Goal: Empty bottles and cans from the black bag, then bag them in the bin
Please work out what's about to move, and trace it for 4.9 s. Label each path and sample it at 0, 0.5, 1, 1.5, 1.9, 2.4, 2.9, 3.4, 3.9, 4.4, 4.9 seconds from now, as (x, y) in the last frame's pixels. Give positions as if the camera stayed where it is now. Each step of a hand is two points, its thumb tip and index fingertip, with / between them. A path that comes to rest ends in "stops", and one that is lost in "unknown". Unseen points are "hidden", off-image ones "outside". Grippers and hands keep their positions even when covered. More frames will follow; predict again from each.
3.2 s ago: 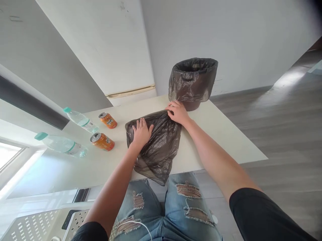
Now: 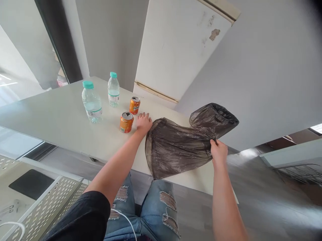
loose black plastic bag: (176, 147) (167, 150) (163, 148) (164, 148) (165, 148) (164, 173) (165, 151) (164, 148) (159, 147) (159, 147) (160, 149)
left hand: (149, 119)/(148, 114) (150, 120)/(149, 120) (150, 121)/(150, 121) (153, 119)/(156, 119) (150, 178)/(162, 159) (140, 169)/(159, 162) (149, 147)/(146, 152) (150, 139)/(148, 132) (158, 154)/(155, 139) (157, 156)/(155, 140) (169, 160)/(168, 145)
right hand: (210, 140)/(209, 144) (180, 130)/(179, 131) (169, 136)/(165, 133) (169, 152)/(166, 142) (176, 183)/(177, 159) (176, 182)/(171, 165) (178, 159)/(174, 157) (180, 152)/(181, 151) (162, 151)/(163, 140) (162, 152)/(162, 141) (180, 145)/(173, 139)

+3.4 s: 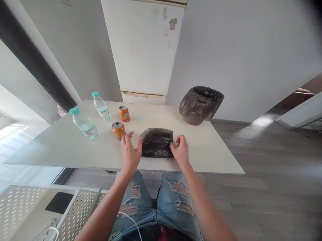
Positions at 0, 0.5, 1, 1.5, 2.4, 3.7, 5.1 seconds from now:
loose black plastic bag: (157, 143) (155, 143) (155, 144) (156, 145) (156, 153) (167, 142) (167, 140)
left hand: (141, 139)/(138, 134) (156, 150)/(151, 138) (156, 152)/(150, 138) (166, 153)/(163, 140) (144, 170)/(149, 168) (165, 143)/(168, 135) (166, 143)/(169, 134)
right hand: (173, 143)/(175, 141) (158, 146)/(158, 137) (158, 148)/(157, 138) (171, 137)/(165, 133) (172, 171)/(164, 162) (176, 146)/(177, 141) (167, 149)/(170, 140)

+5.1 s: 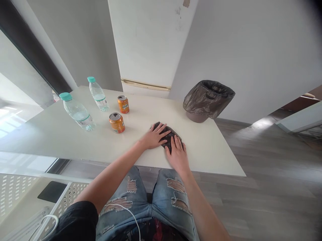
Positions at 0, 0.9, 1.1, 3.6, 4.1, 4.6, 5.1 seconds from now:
loose black plastic bag: (168, 137) (173, 146) (173, 143) hidden (209, 148) stops
left hand: (167, 139)/(171, 130) (169, 142)/(165, 137) (173, 146)/(171, 134) unknown
right hand: (167, 146)/(171, 137) (181, 137)/(182, 128) (176, 145)/(177, 133) unknown

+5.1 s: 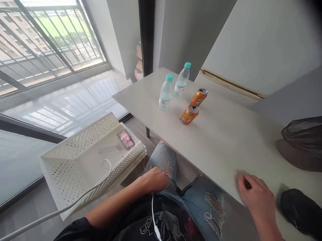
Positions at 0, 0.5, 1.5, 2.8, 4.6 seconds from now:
small bin with black liner: (303, 144) (303, 144) (303, 144) (303, 144) outside
left hand: (164, 184)/(160, 185) (176, 179)/(170, 178) (198, 138)/(199, 141) (196, 138)/(196, 142) (196, 139)/(196, 145)
right hand: (240, 178)/(244, 187) (241, 176)/(241, 184) (244, 173)/(242, 177) (242, 173)/(239, 185) outside

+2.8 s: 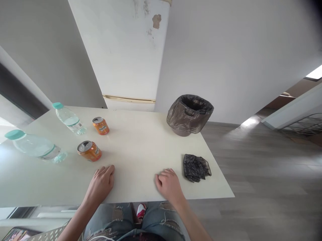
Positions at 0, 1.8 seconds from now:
right hand: (158, 175)/(161, 187) (192, 114)/(199, 106)

